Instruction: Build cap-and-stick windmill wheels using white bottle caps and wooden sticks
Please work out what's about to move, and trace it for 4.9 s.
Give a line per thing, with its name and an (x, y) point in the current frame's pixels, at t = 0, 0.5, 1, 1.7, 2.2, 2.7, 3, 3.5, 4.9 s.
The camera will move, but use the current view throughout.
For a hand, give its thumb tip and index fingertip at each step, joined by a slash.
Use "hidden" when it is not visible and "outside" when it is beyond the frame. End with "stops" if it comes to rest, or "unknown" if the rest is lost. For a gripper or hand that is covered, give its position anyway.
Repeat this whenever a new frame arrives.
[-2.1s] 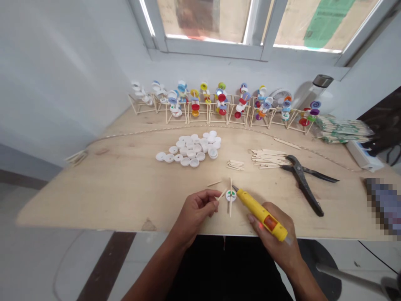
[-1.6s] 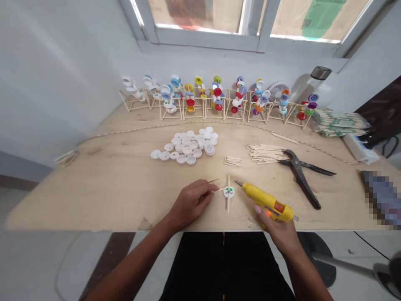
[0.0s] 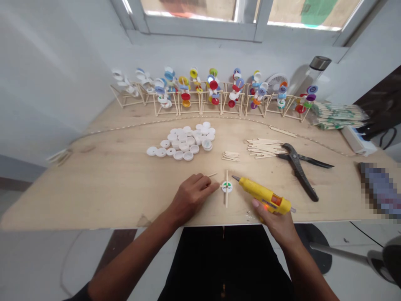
yellow hot glue gun: (264, 196) (264, 197) (265, 197) (267, 198) (269, 200) (269, 219) (263, 222) (261, 221) (260, 224)
short wooden stick: (212, 175) (212, 175) (212, 175) (210, 176) (200, 180) (221, 201) (221, 201) (220, 203) (217, 205)
left hand: (210, 188)/(219, 187) (211, 188)/(219, 186) (211, 188)/(220, 187) (204, 183)/(207, 178) (193, 181)/(195, 185) (221, 207)/(221, 199) (222, 206)/(223, 199) (220, 207)/(222, 200) (218, 208)/(221, 202)
right hand: (252, 199)/(252, 197) (252, 199)/(251, 196) (252, 200)/(250, 195) (254, 200)/(252, 197) (254, 201)/(252, 197) (252, 220)/(256, 221) (247, 225)/(260, 233) stops

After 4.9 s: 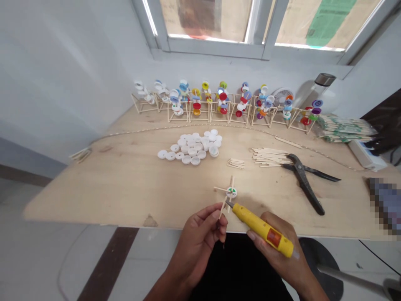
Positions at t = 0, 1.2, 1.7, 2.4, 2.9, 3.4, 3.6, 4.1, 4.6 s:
yellow hot glue gun: (263, 230) (290, 224) (322, 205) (308, 183) (309, 180) (313, 184) stops
short wooden stick: (222, 210) (224, 209) (222, 211) (227, 215) (230, 218) (240, 215) (241, 214) (242, 214) (243, 195)
left hand: (223, 212)/(225, 207) (225, 213)/(227, 207) (223, 213)/(225, 207) (228, 217)/(230, 211) (231, 219)/(233, 214) (239, 218)/(238, 215) (241, 218)/(237, 218) (241, 219)/(237, 219) (231, 214)/(233, 204)
right hand: (249, 230)/(266, 242) (272, 233)/(269, 226) (307, 205)/(308, 200) (313, 188)/(312, 183) (313, 185)/(313, 180) (324, 196)/(323, 183) (284, 215)/(278, 210) (241, 216)/(240, 218) (246, 197)/(246, 199)

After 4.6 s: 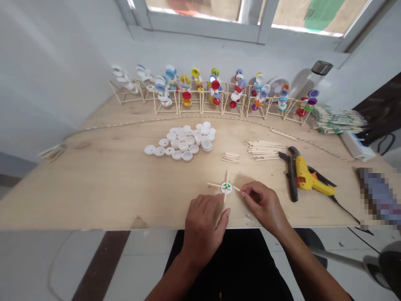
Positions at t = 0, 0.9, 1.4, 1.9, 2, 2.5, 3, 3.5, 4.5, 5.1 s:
white cap wheel hub with green print and stick spokes: (226, 188) (226, 187) (226, 188) (227, 187) (227, 188) (226, 188) (227, 189) (225, 188) (222, 191) (216, 183)
short wooden stick: (215, 185) (215, 185) (215, 185) (215, 185) (215, 185) (216, 187) (217, 190) (218, 193) (214, 195) (208, 187)
short wooden stick: (239, 191) (235, 190) (235, 190) (236, 189) (236, 190) (238, 190) (239, 190) (234, 181) hidden (224, 176)
left hand: (227, 211)/(228, 201) (224, 204)/(227, 202) (224, 205)/(227, 203) (219, 205)/(225, 197) (219, 205)/(224, 193) (230, 212)/(231, 190) (218, 204)/(223, 184) (213, 197)/(218, 194) (211, 203)/(212, 199) (206, 190)/(208, 190)
right hand: (242, 193)/(242, 195) (237, 191)/(237, 194) (238, 191)/(236, 193) (238, 190)/(236, 192) (239, 190)/(237, 191) (257, 195)/(252, 189) (259, 197)/(253, 191) (262, 196)/(257, 191) (302, 220)/(294, 232) (285, 258)/(284, 256)

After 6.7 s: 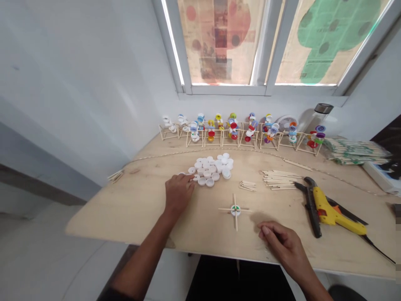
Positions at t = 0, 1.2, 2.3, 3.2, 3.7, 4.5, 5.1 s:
white bottle cap: hidden (202, 183) (202, 183) (202, 183) (202, 183) (204, 190) (222, 184)
left hand: (192, 183)/(195, 178) (186, 164)/(187, 158) unknown

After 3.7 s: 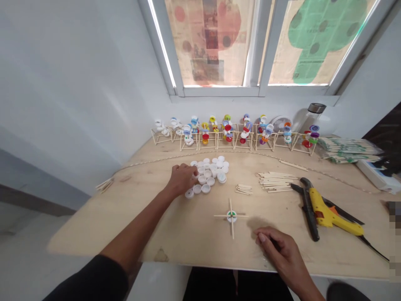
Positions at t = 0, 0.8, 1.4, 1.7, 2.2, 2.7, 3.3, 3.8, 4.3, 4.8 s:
white bottle cap: (197, 189) (199, 197) (217, 189) stops
white bottle cap: hidden hidden hidden hidden hidden hidden (206, 188) (202, 197) stops
white bottle cap: (189, 193) (189, 193) (189, 193) (189, 193) (189, 193) (189, 193) (189, 193) (189, 193) (197, 186) (200, 203)
left hand: (195, 180)/(197, 178) (197, 201)/(198, 200) (214, 193)/(216, 193) (213, 190)/(214, 189) (192, 188)/(193, 182) (213, 200)/(216, 199) (213, 187)/(213, 190) (180, 194)/(181, 197) (199, 190)/(199, 185) (199, 207)/(198, 202)

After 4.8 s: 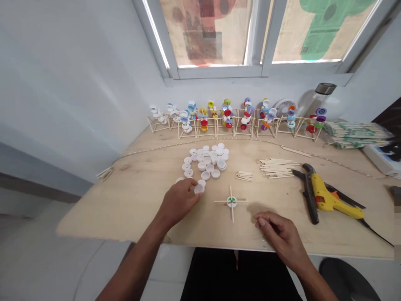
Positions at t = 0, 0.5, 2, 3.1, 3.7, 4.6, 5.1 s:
white bottle cap: (202, 183) (212, 182) (214, 187) stops
white bottle cap: (199, 190) (206, 188) (227, 240) hidden hidden hidden hidden
white bottle cap with hole: (180, 180) (180, 180) (180, 180) (178, 182) (179, 198) (208, 211) hidden
left hand: (197, 194)/(197, 189) (208, 193)/(207, 187) (223, 241)/(230, 236) (174, 188)/(175, 180) (180, 202)/(180, 195) (210, 217)/(209, 207) (205, 209)/(208, 199)
right hand: (260, 221)/(254, 224) (260, 222)/(254, 223) (241, 249)/(233, 236) (255, 226)/(251, 225) (256, 226)/(251, 225) (264, 220)/(257, 218) (255, 185)/(251, 185)

